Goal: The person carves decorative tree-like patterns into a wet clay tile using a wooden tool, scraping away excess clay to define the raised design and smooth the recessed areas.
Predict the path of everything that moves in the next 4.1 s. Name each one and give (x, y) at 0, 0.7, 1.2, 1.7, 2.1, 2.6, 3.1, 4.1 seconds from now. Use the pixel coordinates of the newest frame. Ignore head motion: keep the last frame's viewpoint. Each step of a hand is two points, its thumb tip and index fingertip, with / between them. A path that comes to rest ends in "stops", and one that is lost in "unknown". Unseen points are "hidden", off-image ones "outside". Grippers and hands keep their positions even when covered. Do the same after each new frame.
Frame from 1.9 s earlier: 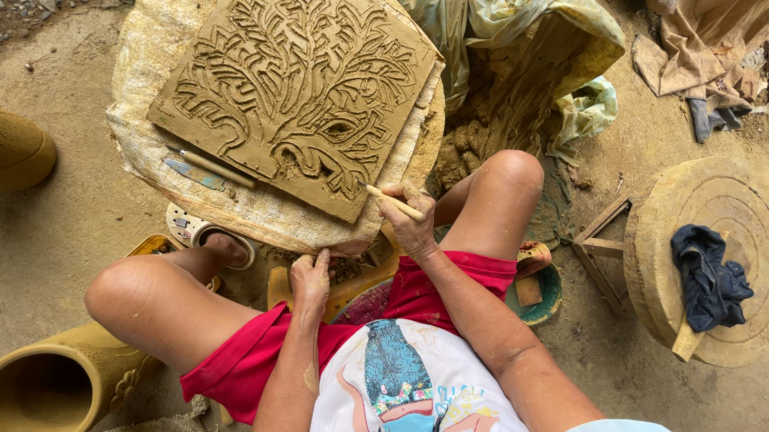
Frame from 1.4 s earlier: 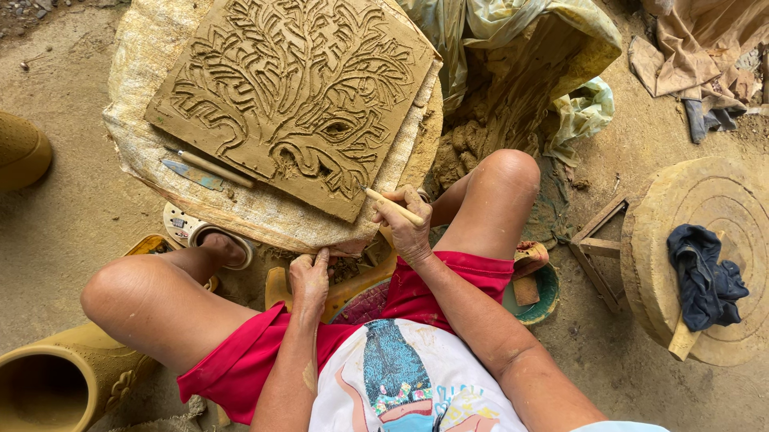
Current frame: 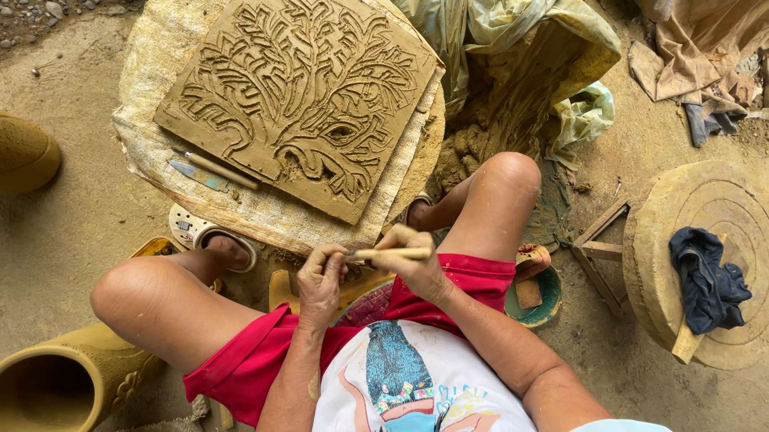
wooden carving tool with short metal tip: (392, 253) (393, 219) (385, 220) (386, 216) (390, 242) (414, 210) (388, 180) (382, 185)
left hand: (343, 257)/(347, 253) (326, 246)/(329, 242) (328, 246)/(331, 242) (330, 247)/(333, 243) (334, 251)/(334, 239) (328, 246)/(333, 244) (333, 244)/(341, 243) (334, 246)/(341, 243)
right hand: (374, 254)/(375, 251) (380, 213)/(384, 208) (371, 214)/(377, 209) (373, 206)/(376, 207) (373, 237)/(372, 236) (387, 210)/(382, 216) (375, 177)/(378, 178) (372, 182)/(376, 188)

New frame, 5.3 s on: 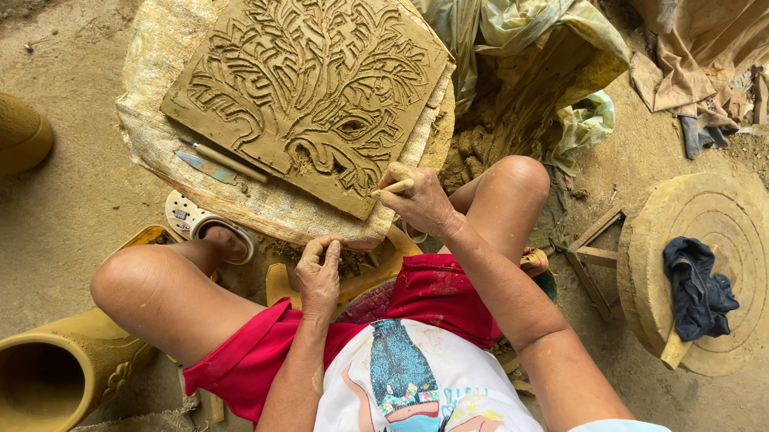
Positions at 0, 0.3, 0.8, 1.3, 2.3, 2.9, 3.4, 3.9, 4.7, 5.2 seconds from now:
wooden carving tool with short metal tip: (393, 188) (387, 186) (383, 180) (396, 178) (455, 198) (322, 267) (304, 228) (307, 213) (301, 206) (301, 206)
left hand: (337, 242)/(340, 240) (335, 243)/(338, 239) (334, 242)/(337, 236) (338, 244)/(337, 239) (366, 282)/(362, 288) (266, 203)/(263, 199) (258, 170)/(240, 176) (230, 169)/(208, 161) (217, 153)/(202, 142) (257, 175)/(234, 177)
right hand: (383, 191)/(388, 190) (377, 190)/(381, 187) (372, 187)/(377, 183) (379, 177)/(388, 185) (464, 179)/(453, 186) (349, 274)/(330, 272) (328, 252)/(309, 231) (335, 257)/(331, 222) (333, 251)/(324, 221) (338, 241)/(323, 219)

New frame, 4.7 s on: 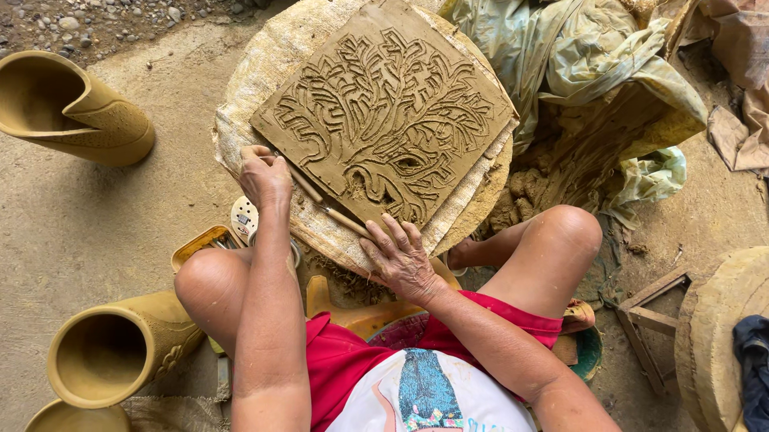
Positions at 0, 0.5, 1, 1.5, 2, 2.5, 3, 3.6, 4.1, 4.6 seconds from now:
wooden carving tool with wire loop tip: (300, 181) (293, 169) (296, 177) (368, 247) (492, 188) (446, 186) (433, 178) (428, 173) (417, 168) (437, 193)
left hand: (279, 165)/(269, 153) (310, 188)/(291, 188) (307, 191)/(292, 187) (363, 269)/(355, 275) (375, 274)/(366, 268) (372, 272)/(360, 268) (372, 272)/(362, 267) (373, 273)/(362, 267) (373, 272)/(362, 267) (378, 273)/(378, 282)
right hand: (368, 267)/(364, 238) (374, 259)/(364, 236) (369, 265)/(363, 238) (386, 264)/(378, 252) (474, 184)/(476, 174) (424, 187)/(428, 177) (410, 183)/(418, 173) (403, 181)/(413, 171) (393, 178)/(410, 171) (420, 193)/(425, 194)

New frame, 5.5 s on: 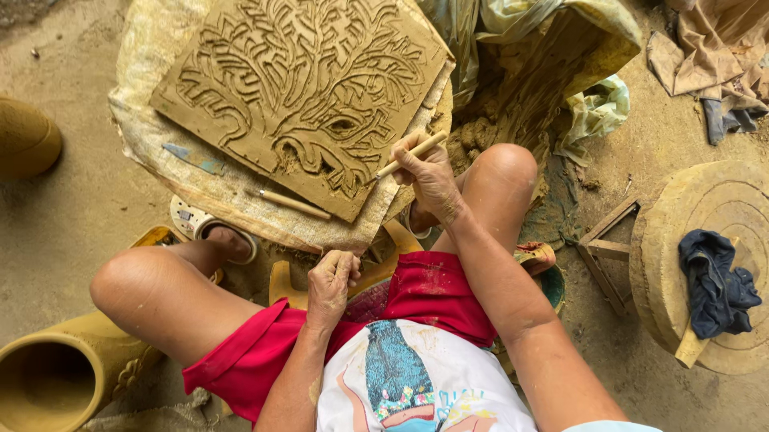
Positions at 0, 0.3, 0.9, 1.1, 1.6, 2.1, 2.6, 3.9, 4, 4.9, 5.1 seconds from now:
wooden carving tool with wire loop tip: (411, 155) (406, 148) (385, 173) (385, 172) (381, 174) (382, 166) (385, 161) (401, 181) (398, 184) (384, 176) (383, 180)
left hand: (351, 253)/(357, 264) (349, 255)/(351, 255) (330, 238)/(341, 246) (331, 239)/(342, 245) (332, 239)/(343, 245) (332, 239)/(344, 244) (332, 239)/(341, 243) (343, 249)/(350, 256) (346, 256)/(350, 252) (354, 251)/(355, 251) (356, 251)/(356, 249)
right hand: (397, 151)/(398, 155) (393, 149)/(398, 148) (363, 170)/(382, 178) (364, 171)/(380, 176) (366, 174)/(376, 179) (368, 170)/(380, 176) (369, 166)/(376, 172) (383, 182)/(388, 188) (382, 184)/(384, 189) (370, 175)/(380, 183) (370, 178)/(382, 186)

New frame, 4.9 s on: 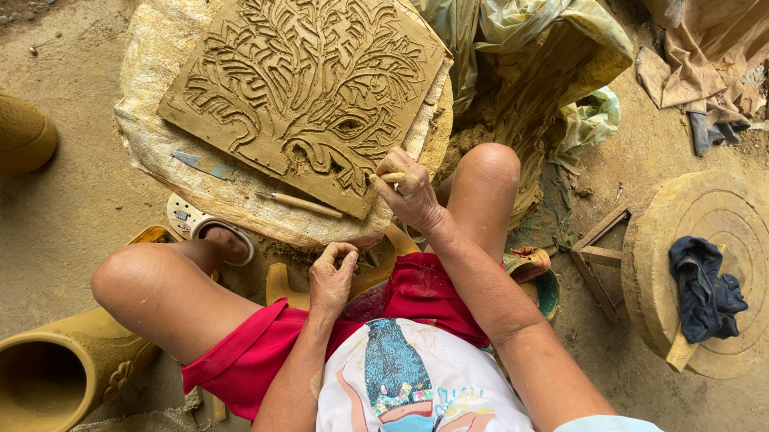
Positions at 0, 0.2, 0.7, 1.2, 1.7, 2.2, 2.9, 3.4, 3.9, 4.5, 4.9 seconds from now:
wooden carving tool with wire loop tip: (388, 178) (386, 181) (392, 216) (410, 194) (405, 198) (399, 198) (395, 198) (393, 194) (421, 190) (394, 220) (416, 190)
left hand: (355, 253)/(355, 252) (356, 252)/(357, 251) (363, 253)/(372, 246) (355, 247)/(360, 249) (355, 246)/(360, 249) (356, 245)/(361, 247) (349, 242)/(354, 236) (349, 243)/(355, 236) (350, 241)/(356, 238) (366, 253)/(372, 267) (361, 254)/(362, 249)
right hand: (373, 176)/(383, 184) (373, 179)/(386, 187) (384, 223)/(383, 226) (386, 191)/(390, 195) (383, 190)/(388, 205) (376, 189)/(384, 204) (373, 187)/(382, 198) (372, 185)/(379, 193) (393, 186)/(399, 194) (384, 222)/(391, 220) (400, 188)/(403, 188)

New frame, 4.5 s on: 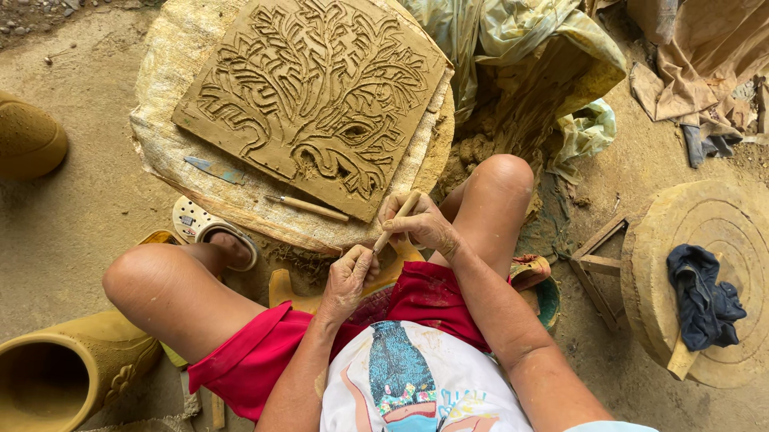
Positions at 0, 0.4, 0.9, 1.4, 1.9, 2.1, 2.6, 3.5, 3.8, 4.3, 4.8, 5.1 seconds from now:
wooden carving tool with wire loop tip: (396, 221) (418, 192) (404, 192) (393, 205) (389, 213) (416, 229) (407, 228) (386, 194) (387, 194) (395, 200) (406, 246) (432, 207)
left hand: (368, 254)/(374, 268) (363, 255)/(364, 251) (360, 253)/(361, 248) (361, 253)/(361, 249) (361, 253)/(361, 250) (359, 248)/(361, 249) (363, 255)/(368, 265) (348, 244)/(354, 255) (348, 245)/(354, 255) (351, 247)/(357, 255) (371, 257)/(378, 262) (352, 250)/(359, 266)
right hand: (387, 222)/(394, 221) (403, 190)/(406, 190) (392, 192)/(392, 187) (383, 202)/(383, 200) (380, 212)/(381, 209) (391, 229)/(398, 228) (394, 230)/(400, 230) (370, 190)/(385, 194) (371, 193)/(386, 195) (380, 193)/(391, 203) (393, 254)/(395, 250) (413, 207)/(417, 209)

